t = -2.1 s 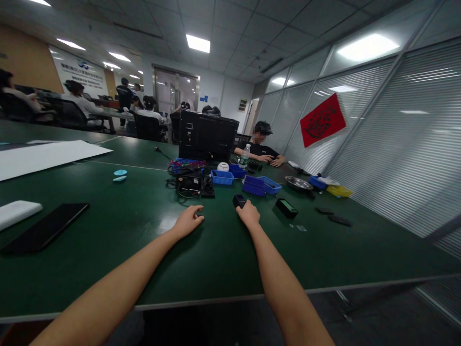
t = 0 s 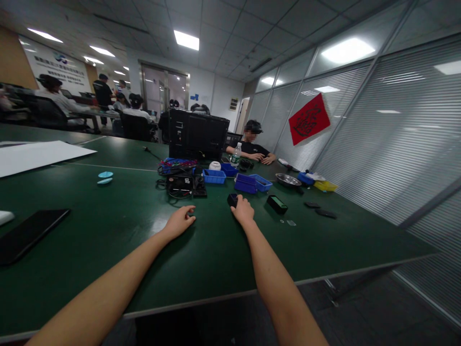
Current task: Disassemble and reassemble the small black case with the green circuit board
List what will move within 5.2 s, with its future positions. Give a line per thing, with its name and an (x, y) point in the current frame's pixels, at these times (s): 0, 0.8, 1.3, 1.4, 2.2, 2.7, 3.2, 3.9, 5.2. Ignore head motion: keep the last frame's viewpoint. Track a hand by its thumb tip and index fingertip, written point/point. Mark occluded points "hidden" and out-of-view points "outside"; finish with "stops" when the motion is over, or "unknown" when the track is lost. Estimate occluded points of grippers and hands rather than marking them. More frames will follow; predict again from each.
small black case: (233, 200) (231, 196) (218, 215) (217, 215) (217, 218) (216, 217) (213, 219) (209, 221) (206, 219)
green circuit board: hidden hidden (245, 201) (245, 201) (243, 200) (252, 200) (246, 201) (240, 201) (208, 210)
left hand: (194, 218)/(195, 208) (194, 218)/(196, 208) (194, 218)/(196, 208) (194, 218)/(196, 208) (204, 228)/(209, 211) (203, 227)/(209, 212) unknown
right hand: (232, 207)/(238, 198) (238, 193)/(236, 193) (227, 200)/(229, 206) (218, 209)/(220, 203) (242, 207)/(247, 198) (251, 200)/(255, 201) (249, 201)/(250, 201) (242, 205)/(246, 200) (216, 215)/(213, 207)

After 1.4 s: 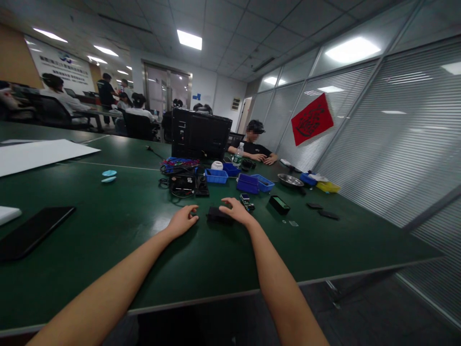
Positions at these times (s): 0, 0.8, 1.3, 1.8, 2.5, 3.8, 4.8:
small black case: (219, 214) (219, 217) (219, 217) (216, 218) (212, 220) (208, 218) (211, 214)
green circuit board: (247, 202) (245, 201) (254, 200) (248, 201) (243, 201) (210, 209) (211, 210)
left hand: (197, 217)/(199, 208) (207, 227)/(211, 211) (205, 227)/(211, 212) unknown
right hand: (220, 209)/(222, 203) (244, 207)/(250, 198) (253, 200)/(257, 201) (251, 201)/(252, 201) (244, 205)/(248, 201) (219, 215)/(215, 206) (215, 220)/(217, 211)

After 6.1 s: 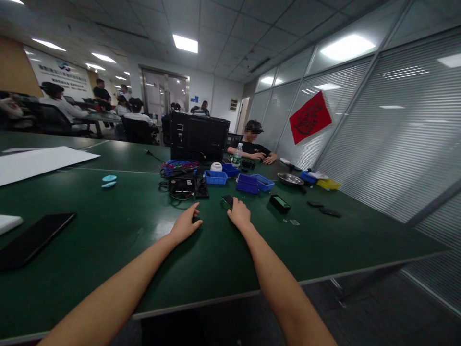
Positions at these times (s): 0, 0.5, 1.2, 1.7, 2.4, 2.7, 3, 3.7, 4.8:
small black case: (227, 202) (214, 201) (200, 209) (192, 209) (146, 206) (125, 203) (122, 202) (112, 201) (164, 208)
left hand: (201, 221)/(199, 204) (200, 221)/(199, 203) (202, 215)/(195, 200) (195, 217)/(187, 201) (149, 213)/(139, 201) (130, 209)/(118, 200) (129, 207)/(113, 200) (119, 206)/(102, 204) (165, 214)/(157, 207)
right hand: (229, 210)/(234, 199) (213, 211)/(212, 202) (207, 211)/(203, 206) (210, 209)/(206, 207) (212, 206)/(210, 205) stops

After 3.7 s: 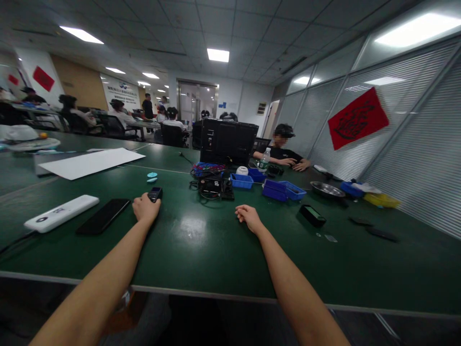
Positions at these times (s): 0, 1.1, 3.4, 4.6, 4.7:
small black case: (155, 194) (194, 205) hidden (237, 220) (237, 220)
left hand: (159, 199)/(147, 195) (195, 211)/(188, 203) (225, 221)/(227, 210) (231, 223)/(230, 207) (231, 223)/(231, 208)

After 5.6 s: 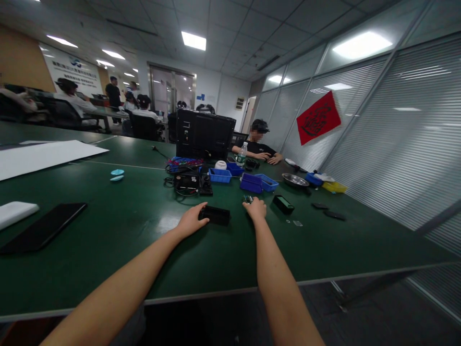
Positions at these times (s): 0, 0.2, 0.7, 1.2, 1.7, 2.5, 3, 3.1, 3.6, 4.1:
small black case: (215, 215) (216, 215) (215, 216) (216, 216) (214, 214) (214, 216) (214, 214) (214, 214) (213, 214) (225, 202)
green circuit board: (249, 200) (249, 200) (248, 200) (242, 201) (221, 200) (215, 207) (214, 210) (214, 210) (213, 211) (222, 205)
right hand: (245, 202)/(253, 199) (246, 204)/(250, 201) (247, 201)/(254, 201) (244, 205)/(248, 202) (230, 208)/(226, 197) (222, 214)/(220, 204) (222, 208)/(221, 204) (222, 207)/(220, 205) (218, 213)/(219, 211) (228, 208)/(231, 198)

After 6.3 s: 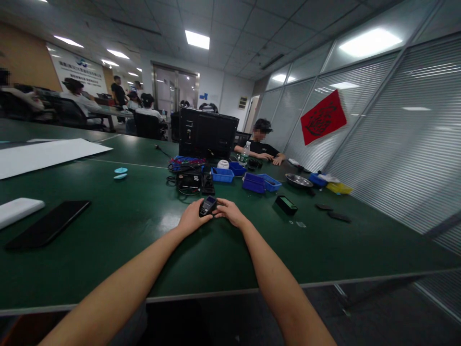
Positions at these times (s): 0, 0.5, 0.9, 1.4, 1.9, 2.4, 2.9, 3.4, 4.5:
small black case: (207, 207) (201, 205) (178, 203) (117, 191) (117, 191) (146, 197) (189, 206) (218, 205) (256, 198)
left hand: (210, 216)/(204, 200) (202, 214)/(199, 200) (178, 211)/(174, 197) (125, 197)/(115, 193) (125, 197)/(114, 193) (150, 203)/(140, 195) (191, 214)/(184, 201) (212, 225)/(211, 201) (200, 213)/(201, 197)
right hand: (217, 207)/(215, 200) (227, 206)/(222, 202) (230, 208)/(227, 198) (227, 204)/(228, 201) (232, 197)/(230, 204) (235, 202)/(237, 205) (236, 199)/(239, 203) (219, 202)/(222, 200) (256, 205)/(264, 202)

